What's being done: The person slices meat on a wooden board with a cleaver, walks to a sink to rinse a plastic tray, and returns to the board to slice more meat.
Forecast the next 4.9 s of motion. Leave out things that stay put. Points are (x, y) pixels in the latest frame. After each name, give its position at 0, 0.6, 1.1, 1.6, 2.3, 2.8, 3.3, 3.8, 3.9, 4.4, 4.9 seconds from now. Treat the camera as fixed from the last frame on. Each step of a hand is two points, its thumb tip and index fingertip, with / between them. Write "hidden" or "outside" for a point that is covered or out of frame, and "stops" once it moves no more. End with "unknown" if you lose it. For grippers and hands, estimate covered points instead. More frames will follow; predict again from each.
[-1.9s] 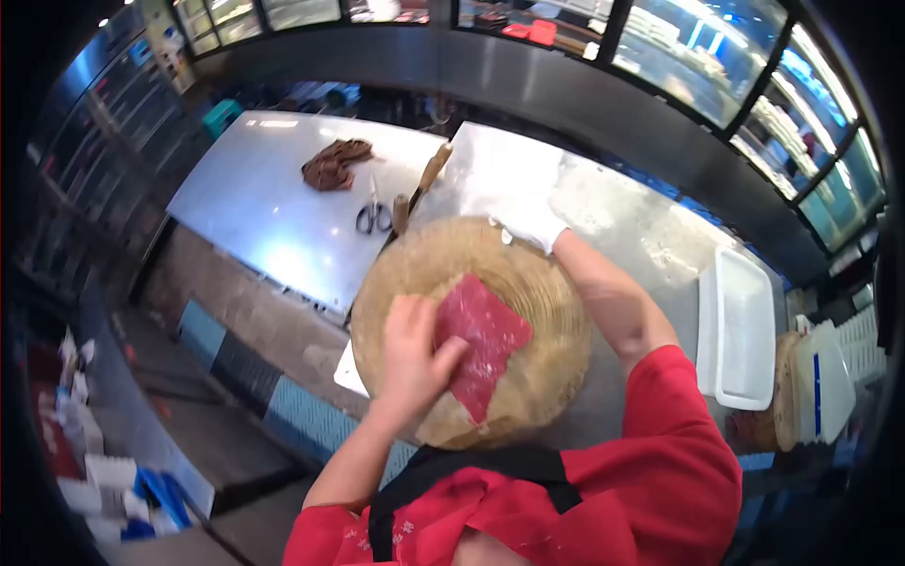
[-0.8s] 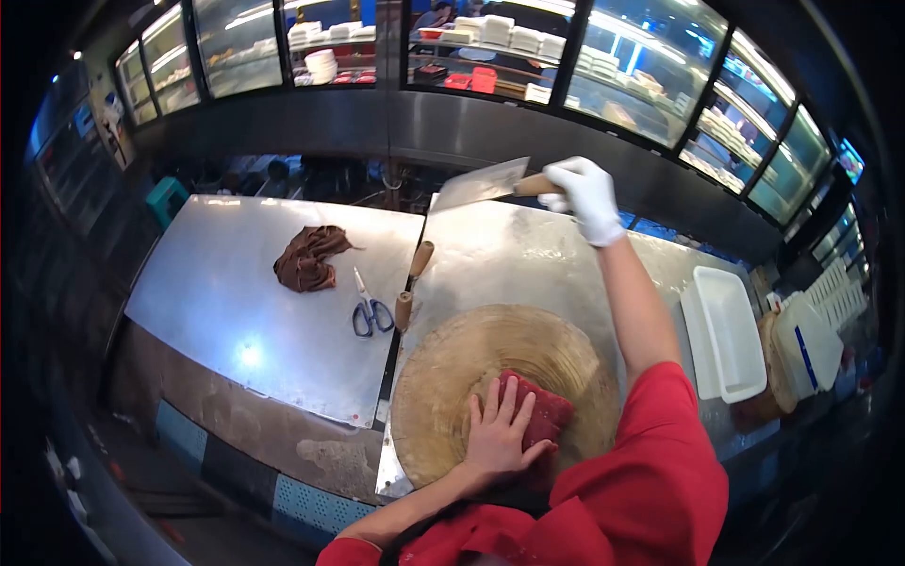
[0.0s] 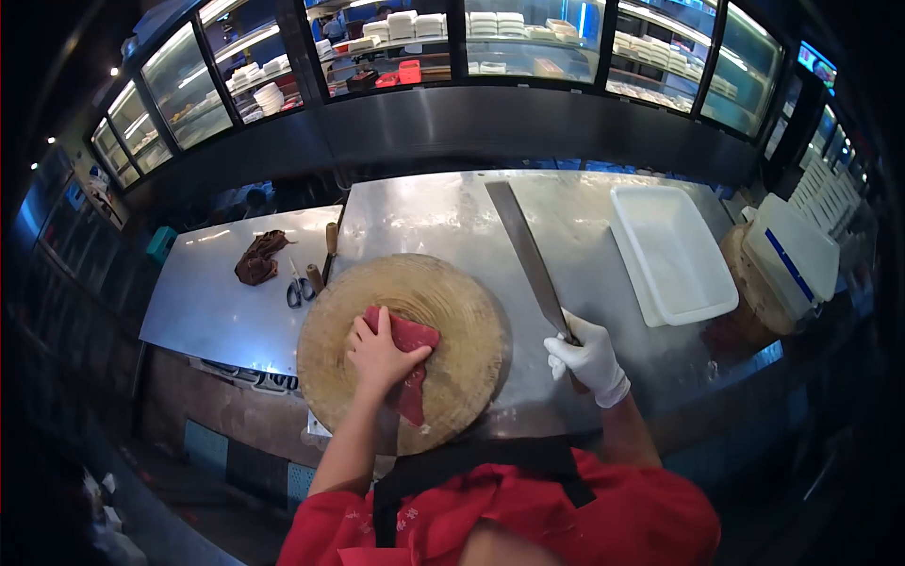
cleaver with wooden handle: (532, 263) (440, 262) (399, 291) (418, 291) (402, 293) (445, 257) (409, 319) (417, 336) (417, 337) (401, 342) (385, 325)
slab of red meat: (406, 354) (416, 360) (386, 359) (388, 353) (391, 349) (402, 365) (412, 363) (412, 378) (414, 380) (410, 371) (402, 348)
left hand: (425, 354)/(381, 309) (439, 363)/(391, 323) (394, 390)/(387, 330) (412, 370)/(372, 325) (417, 367)/(378, 317) (396, 360)/(361, 336) (404, 348)/(390, 323) (403, 365)/(390, 341) (405, 366)/(392, 344) (409, 363)/(391, 336) (410, 355)/(384, 321)
right hand: (552, 340)/(543, 318) (493, 326)/(479, 287) (423, 336)/(414, 318) (464, 363)/(453, 332) (423, 364)/(418, 305) (466, 303)/(460, 275) (486, 341)/(480, 331) (500, 348)/(486, 327) (502, 347)/(488, 326) (491, 344)/(473, 327) (457, 332)/(453, 325)

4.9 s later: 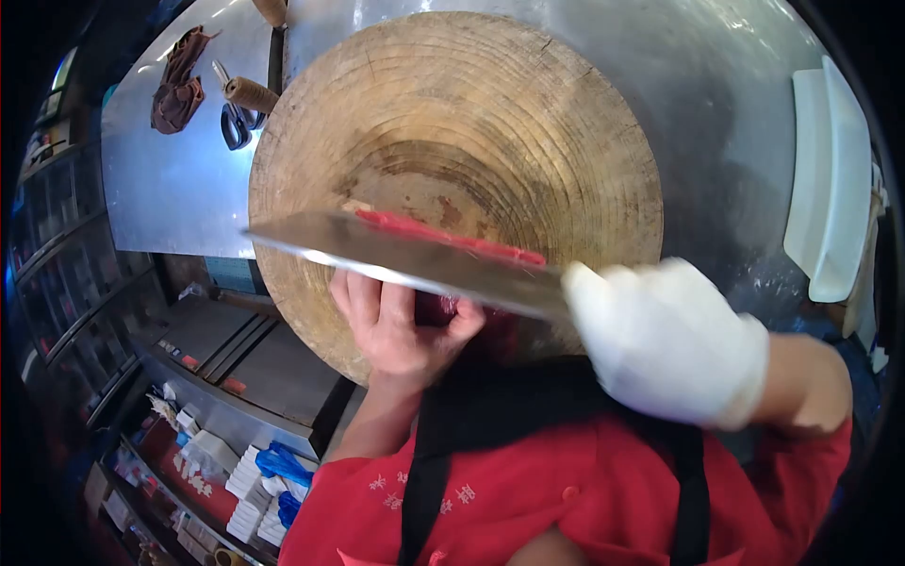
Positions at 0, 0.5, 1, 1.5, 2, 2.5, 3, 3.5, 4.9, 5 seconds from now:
cleaver with wooden handle: (417, 266) (495, 234) (504, 314) (362, 258) (490, 315) (475, 310) (464, 280) (494, 322) stops
slab of red meat: (460, 304) (477, 304) (475, 351) (456, 309) (483, 350) (483, 338) (482, 326) (474, 352) (476, 360) (475, 365)
pile of red meat slices: hidden (533, 223) (529, 279) (428, 225) (560, 261) (555, 243) (550, 245) (545, 181) stops
left hand: (473, 292)/(410, 241) (461, 293)/(418, 267) (466, 305)/(430, 273) (464, 288)/(418, 249) (464, 298)/(430, 274) (474, 318)/(436, 284) (459, 289)/(413, 265) (454, 304)/(424, 280) (460, 303)/(433, 290) (461, 306)/(429, 289)
right hand: (600, 333)/(594, 308) (674, 340)/(680, 332) (680, 380)/(668, 335) (506, 328)/(516, 305) (669, 381)/(674, 375) (662, 372)/(641, 326) (624, 344)/(629, 340) (666, 384)/(656, 351) (674, 383)/(662, 347) (675, 378)/(660, 343)

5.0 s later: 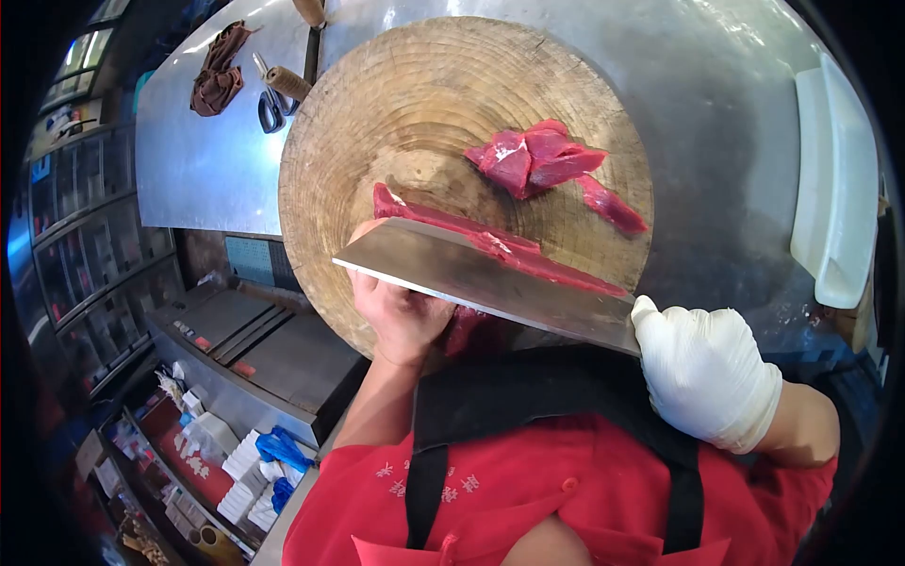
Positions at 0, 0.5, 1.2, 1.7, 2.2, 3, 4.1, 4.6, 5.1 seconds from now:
cleaver with wooden handle: (492, 283) (370, 224) (485, 289) (440, 270) (453, 202) (435, 269) (476, 294) (362, 238) (463, 296)
slab of red meat: (470, 324) (463, 291) (472, 328) (472, 307) (471, 284) hidden (467, 338) (461, 305) (471, 332)
pile of red meat slices: (542, 160) (542, 160) (542, 160) (542, 160) (508, 150) stops
left hand: (461, 270)/(431, 247) (456, 252)/(415, 220) (451, 280)/(430, 255) (465, 283)/(430, 250) (447, 261)/(416, 239) (458, 285)/(424, 252) (442, 285)/(422, 267) (447, 263)/(414, 243) (448, 281)/(421, 259)
right hand: (667, 350)/(650, 309) (511, 293)/(508, 271) (660, 355)/(642, 313) (619, 323)/(602, 279) (617, 292)/(622, 287) (606, 336)/(583, 286) (651, 358)/(633, 313) (492, 297)/(500, 280) (631, 358)/(633, 348)

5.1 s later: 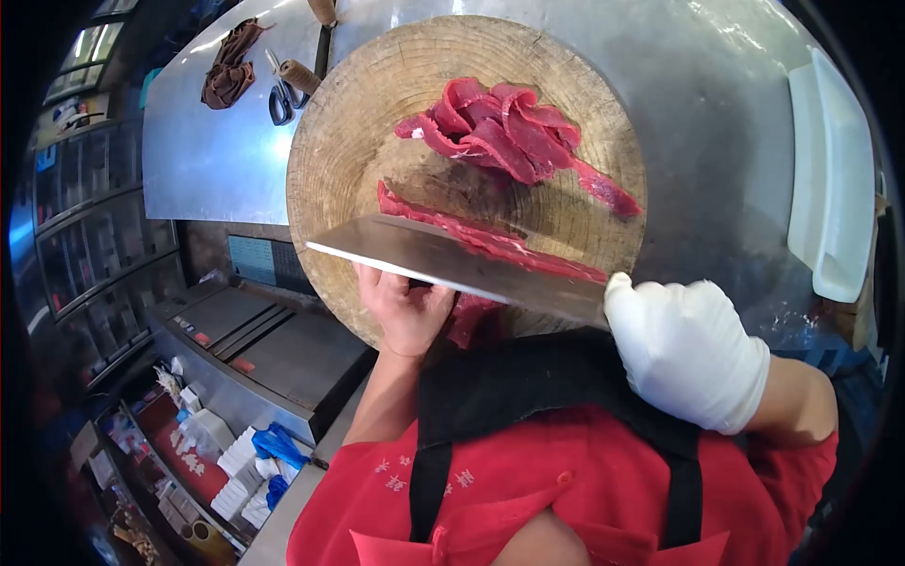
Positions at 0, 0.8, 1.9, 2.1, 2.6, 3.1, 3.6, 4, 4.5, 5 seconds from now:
cleaver with wooden handle: (464, 267) (350, 214) (361, 216) (363, 228) (473, 283) (378, 221) (462, 253) (522, 285) (686, 509) hidden
slab of red meat: (471, 311) (466, 289) (469, 288) (468, 282) (476, 318) (438, 276) (471, 294) (474, 308) (617, 524) hidden
pile of red meat slices: (502, 133) (502, 133) (502, 133) (502, 133) (502, 133) (502, 133) (525, 130) (492, 103) (492, 103) hidden
left hand: (449, 262)/(423, 238) (453, 252)/(419, 227) (448, 254)/(419, 227) (441, 247)/(415, 233) (456, 273)/(430, 249) (451, 264)/(414, 231) (440, 250)/(421, 240) (437, 251)/(413, 239) (740, 411)/(758, 415) (773, 432)/(789, 430)
right hand: (629, 329)/(630, 318) (491, 277)/(499, 261) (503, 280)/(503, 263) (523, 278)/(529, 267) (638, 342)/(632, 319) (490, 285)/(489, 264) (609, 278)/(618, 268) (557, 221)/(568, 185) (716, 435)/(717, 428) (742, 453)/(747, 442)

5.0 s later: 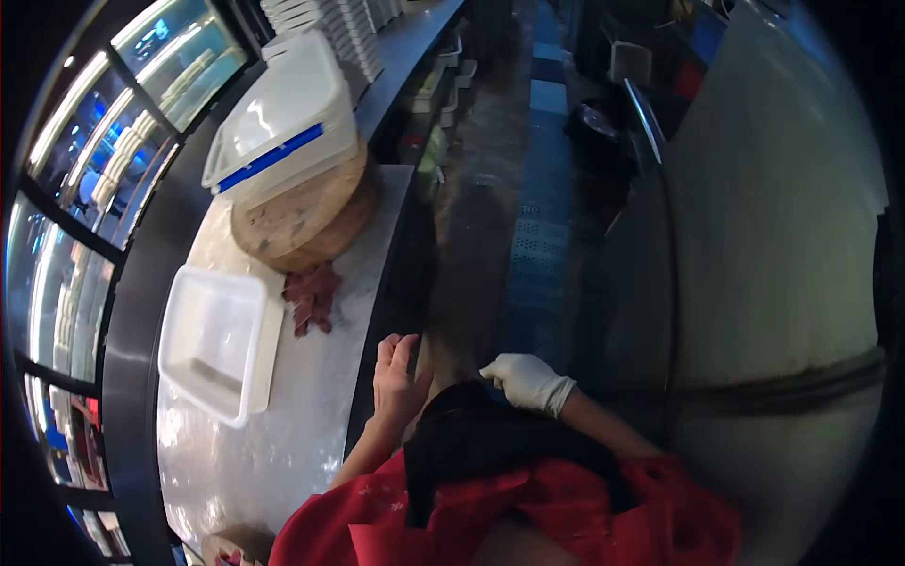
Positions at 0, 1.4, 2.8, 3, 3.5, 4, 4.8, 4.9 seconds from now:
white plastic tray: hidden (480, 9) (483, 30) (500, 23) (515, 14) (495, 47) (508, 54) (502, 56)
clear plastic bin with blue handle: hidden (476, 6) (457, 31) (462, 35) (442, 56) (442, 56) hidden hidden
left hand: (428, 366)/(414, 338) (494, 76)/(487, 71) (467, 47)/(466, 50) (477, 48)/(477, 49) (458, 36)/(461, 48) (506, 99)/(508, 109) (574, 107)/(575, 113) (573, 112)/(575, 123)
right hand: (499, 380)/(485, 374) (553, 86)/(557, 90) (499, 61)/(497, 63) (527, 54)/(525, 55) (547, 42)/(545, 45) (523, 60)/(522, 63) (471, 80)/(465, 90) (464, 83)/(458, 94)

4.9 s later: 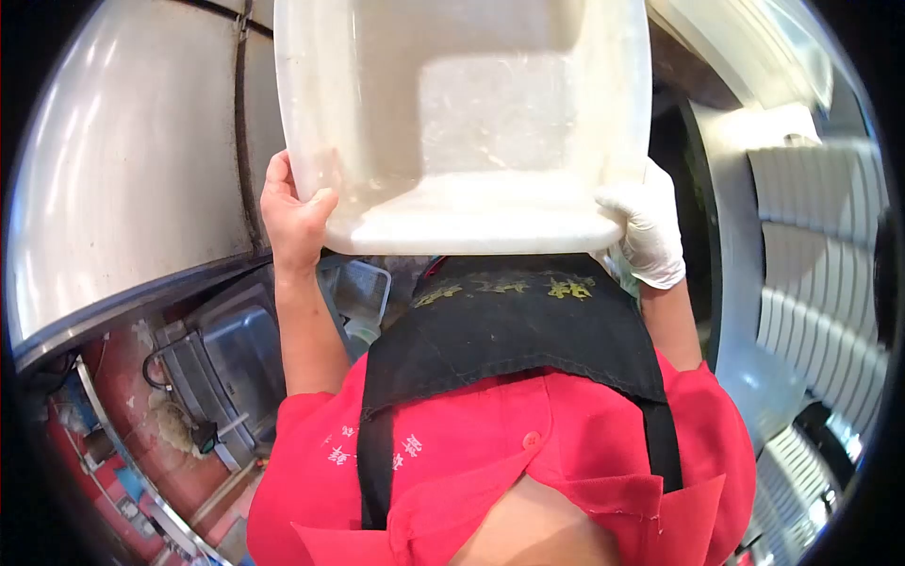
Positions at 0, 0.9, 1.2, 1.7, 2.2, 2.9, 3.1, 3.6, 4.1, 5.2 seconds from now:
white plastic tray: (464, 110) outside outside (353, 130) (276, 545) (242, 415) (275, 382) (256, 384) (271, 365) (266, 371)
left hand: (328, 185)/(314, 144) outside outside (361, 81)/(370, 98) (348, 545)/(356, 534) (276, 451)/(279, 452) (306, 430)/(305, 427) (217, 367)/(218, 360) (288, 352)/(303, 355) (292, 377)/(285, 379)
right hand: (602, 191)/(596, 157) outside outside (403, 80)/(405, 85) (259, 549)/(279, 554) (203, 367)/(207, 365) (189, 335)/(193, 333) (186, 321)/(184, 323) (279, 326)/(273, 311) (254, 365)/(254, 362)

